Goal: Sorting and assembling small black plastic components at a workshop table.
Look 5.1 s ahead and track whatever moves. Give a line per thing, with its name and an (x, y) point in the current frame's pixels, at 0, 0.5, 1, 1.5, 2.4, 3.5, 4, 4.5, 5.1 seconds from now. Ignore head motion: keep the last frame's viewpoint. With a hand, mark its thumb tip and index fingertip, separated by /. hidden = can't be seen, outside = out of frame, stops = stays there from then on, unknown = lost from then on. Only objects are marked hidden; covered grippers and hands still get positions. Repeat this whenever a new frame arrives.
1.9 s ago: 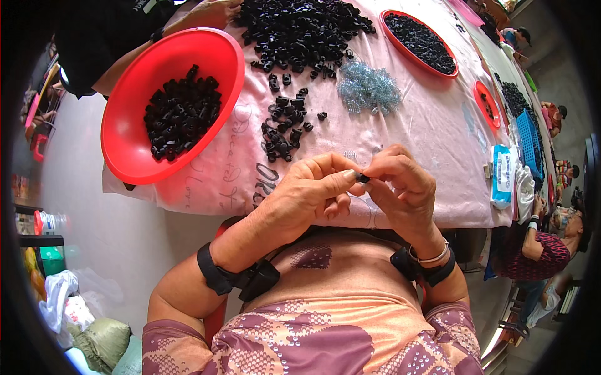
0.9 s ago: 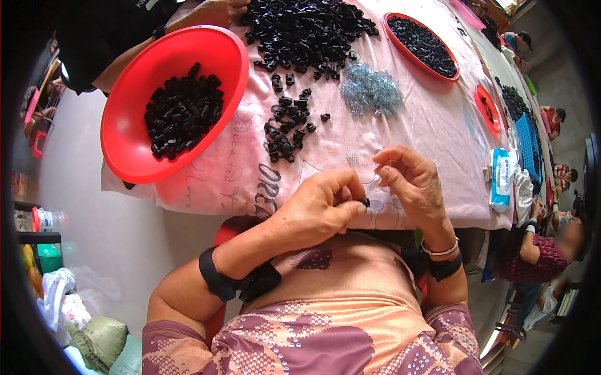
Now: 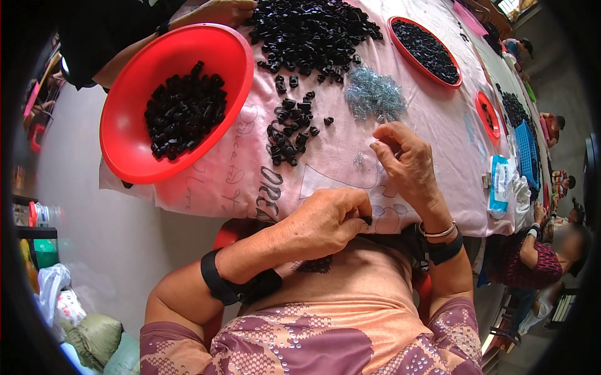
small black plastic sleeve: (368, 221) (368, 222) (368, 221) (369, 221) (363, 189) (360, 184) (372, 213) (373, 214) (365, 188)
small black plastic cap: (329, 121) (329, 121) (329, 121) (329, 121) (329, 121) (329, 121) (329, 121) (329, 121) (354, 150)
left hand: (362, 222)/(364, 217) (360, 224)/(363, 218) (361, 225)/(365, 219) (361, 223)/(363, 219) (364, 193)/(365, 192) (362, 191)/(360, 189) (369, 219)/(369, 215) (370, 220)/(369, 217) (367, 197)/(367, 195)
right hand: (376, 144)/(378, 139) (357, 146)/(361, 130) (372, 153)/(375, 144) (373, 169)/(375, 161) (370, 177)/(372, 172) (370, 181)/(370, 175) (365, 164)/(363, 156) (344, 118)/(335, 109) (380, 161)/(381, 153)

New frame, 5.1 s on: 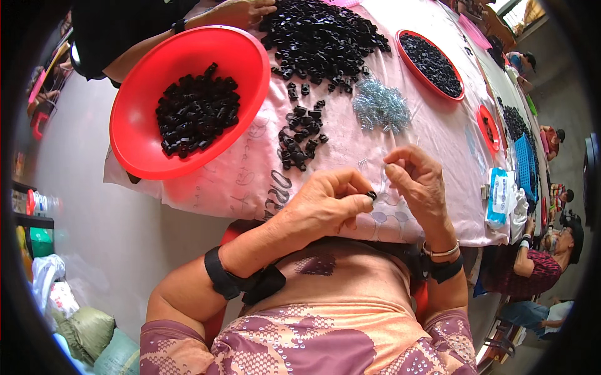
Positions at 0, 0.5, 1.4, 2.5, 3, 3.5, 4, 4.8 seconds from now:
small black plastic sleeve: (371, 195) (367, 193) (367, 194) (370, 194) (370, 203) (368, 206) stops
small black plastic cap: (361, 158) (382, 186) (373, 190) (375, 191) (376, 197) stops
left hand: (373, 203)/(372, 201) (367, 198)/(366, 197) (367, 200)/(368, 198) (371, 196)/(372, 199) (368, 203)/(363, 215) (369, 201)/(365, 211) (367, 196)/(365, 212) (366, 179)/(366, 203)
right hand: (385, 170)/(386, 162) (384, 186)/(378, 178) (375, 193)/(375, 184) (357, 215)/(377, 191) (363, 209)/(385, 201) (360, 212)/(383, 209) (360, 210)/(382, 209) (357, 215)/(380, 202)

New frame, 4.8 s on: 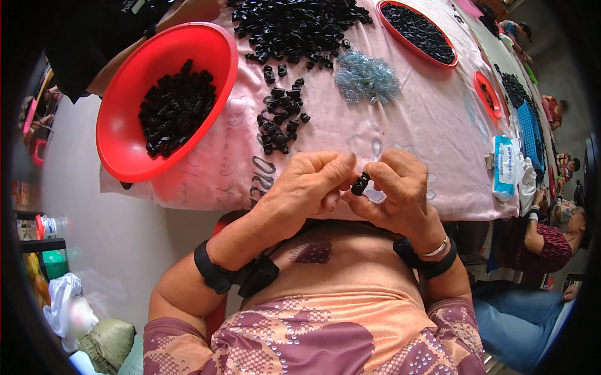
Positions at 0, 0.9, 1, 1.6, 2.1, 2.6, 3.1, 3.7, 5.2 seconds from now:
small black plastic sleeve: (358, 187) (378, 186) (377, 186) (341, 121) hidden hidden hidden hidden hidden
small black plastic cap: (363, 178) (384, 178) (383, 178) (336, 112) hidden hidden hidden hidden hidden
small black plastic sleeve: (282, 70) (282, 70) (282, 70) (282, 70) (282, 70) (283, 71) (331, 99) (336, 158) (353, 162)
left hand: (350, 156)/(355, 182) (329, 134)/(349, 175) (329, 134)/(349, 175) (339, 140)/(351, 172) (363, 176)/(361, 189) (363, 182)/(362, 190) (335, 145)/(341, 152) (338, 162)/(340, 160) (353, 164)/(352, 159)
right hand: (347, 195)/(371, 179) (358, 192)/(387, 184) (358, 192)/(386, 183) (341, 134)/(334, 123) (300, 63)/(297, 61) (292, 71)/(287, 64) (331, 110)/(330, 93) (349, 166)/(346, 147) (353, 174)/(349, 164)

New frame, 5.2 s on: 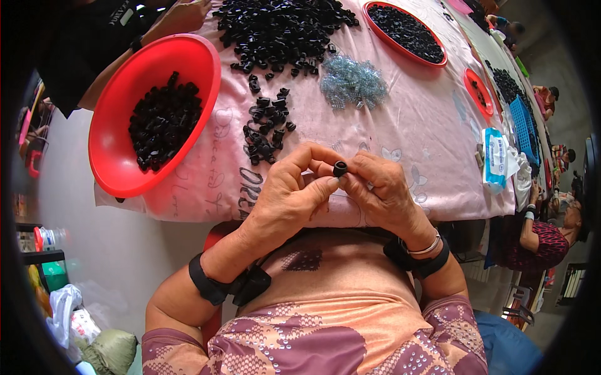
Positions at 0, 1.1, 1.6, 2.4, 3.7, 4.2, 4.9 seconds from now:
small black plastic sleeve: (340, 169) (336, 170) (337, 172) (338, 174) (364, 215) (349, 185) (338, 173)
small black plastic cap: (290, 127) (290, 127) (290, 127) (290, 127) (290, 127) (333, 136) (349, 167)
small metal spring: hidden (353, 160) (343, 163) (342, 169) hidden hidden hidden
left hand: (340, 172)/(339, 166) (336, 175)/(338, 169) (338, 178)/(340, 171) (339, 179)/(340, 176) (364, 223)/(363, 215) (349, 189)/(350, 186) (339, 177)/(340, 174)
right hand: (341, 181)/(337, 170) (356, 165)/(351, 152) (347, 163)/(342, 154) (346, 169)/(348, 163) (311, 133)/(309, 124) (343, 141)/(341, 131) (358, 169)/(351, 158)

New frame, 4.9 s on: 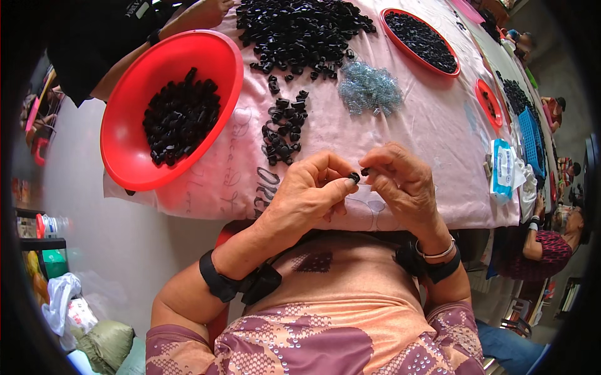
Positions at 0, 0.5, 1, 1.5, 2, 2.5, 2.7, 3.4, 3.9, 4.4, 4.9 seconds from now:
small black plastic sleeve: (354, 177) (354, 177) (352, 179) (355, 179) (354, 179) (351, 179) (350, 179) (352, 177) (359, 181) (357, 188) (357, 190)
small black plastic cap: (365, 172) (361, 171) (358, 174) (359, 173) (360, 172) (355, 174) (355, 173) (355, 174) (361, 177) (362, 180) (360, 183)
left hand: (355, 181)/(356, 178) (355, 181)/(358, 177) (355, 183)/(358, 181) (354, 184)/(356, 182) (357, 183)/(358, 181) (358, 181)/(357, 182) (356, 182)/(357, 182) (353, 178)/(354, 180) (356, 180)/(359, 181) (355, 187)/(356, 189) (353, 187)/(355, 191)
right hand: (373, 174)/(367, 163) (365, 174)/(363, 165) (364, 176)/(363, 168) (362, 178)/(359, 171) (363, 175)/(363, 168) (361, 179)/(361, 172) (359, 179)/(358, 172) (357, 183)/(357, 169) (345, 196)/(362, 175) (351, 197)/(370, 182) (351, 197)/(371, 189)

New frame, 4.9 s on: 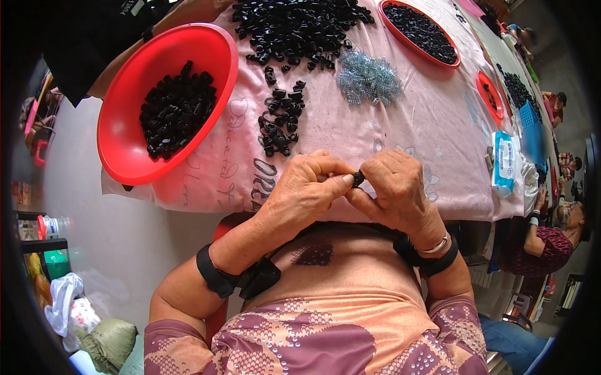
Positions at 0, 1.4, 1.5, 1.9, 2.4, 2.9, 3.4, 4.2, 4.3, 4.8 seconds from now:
small black plastic sleeve: (357, 181) (342, 183) (343, 184) (343, 183) (369, 175) (370, 172) (316, 95) hidden hidden hidden
small black plastic cap: (361, 174) (346, 175) (347, 175) (348, 176) (380, 168) (376, 166) (313, 85) hidden hidden hidden
small black plastic sleeve: (270, 79) (270, 79) (270, 79) (270, 79) (270, 79) (270, 79) (270, 79) (270, 79) (270, 79) (318, 101)
left hand: (353, 179)/(356, 183) (341, 170)/(338, 176) (342, 172)/(339, 177) (341, 167)/(339, 179) (343, 158)/(349, 180) (340, 150)/(352, 179) (356, 164)/(361, 173) (357, 181)/(362, 182) (357, 181)/(362, 181) (349, 164)/(356, 170)
right hand: (352, 188)/(371, 181) (339, 192)/(359, 169) (339, 192)/(359, 169) (338, 192)/(359, 174) (354, 183)/(380, 168) (353, 177)/(379, 175) (309, 105)/(302, 84) (288, 70)/(290, 66) (282, 74)/(286, 67) (328, 112)/(333, 84)

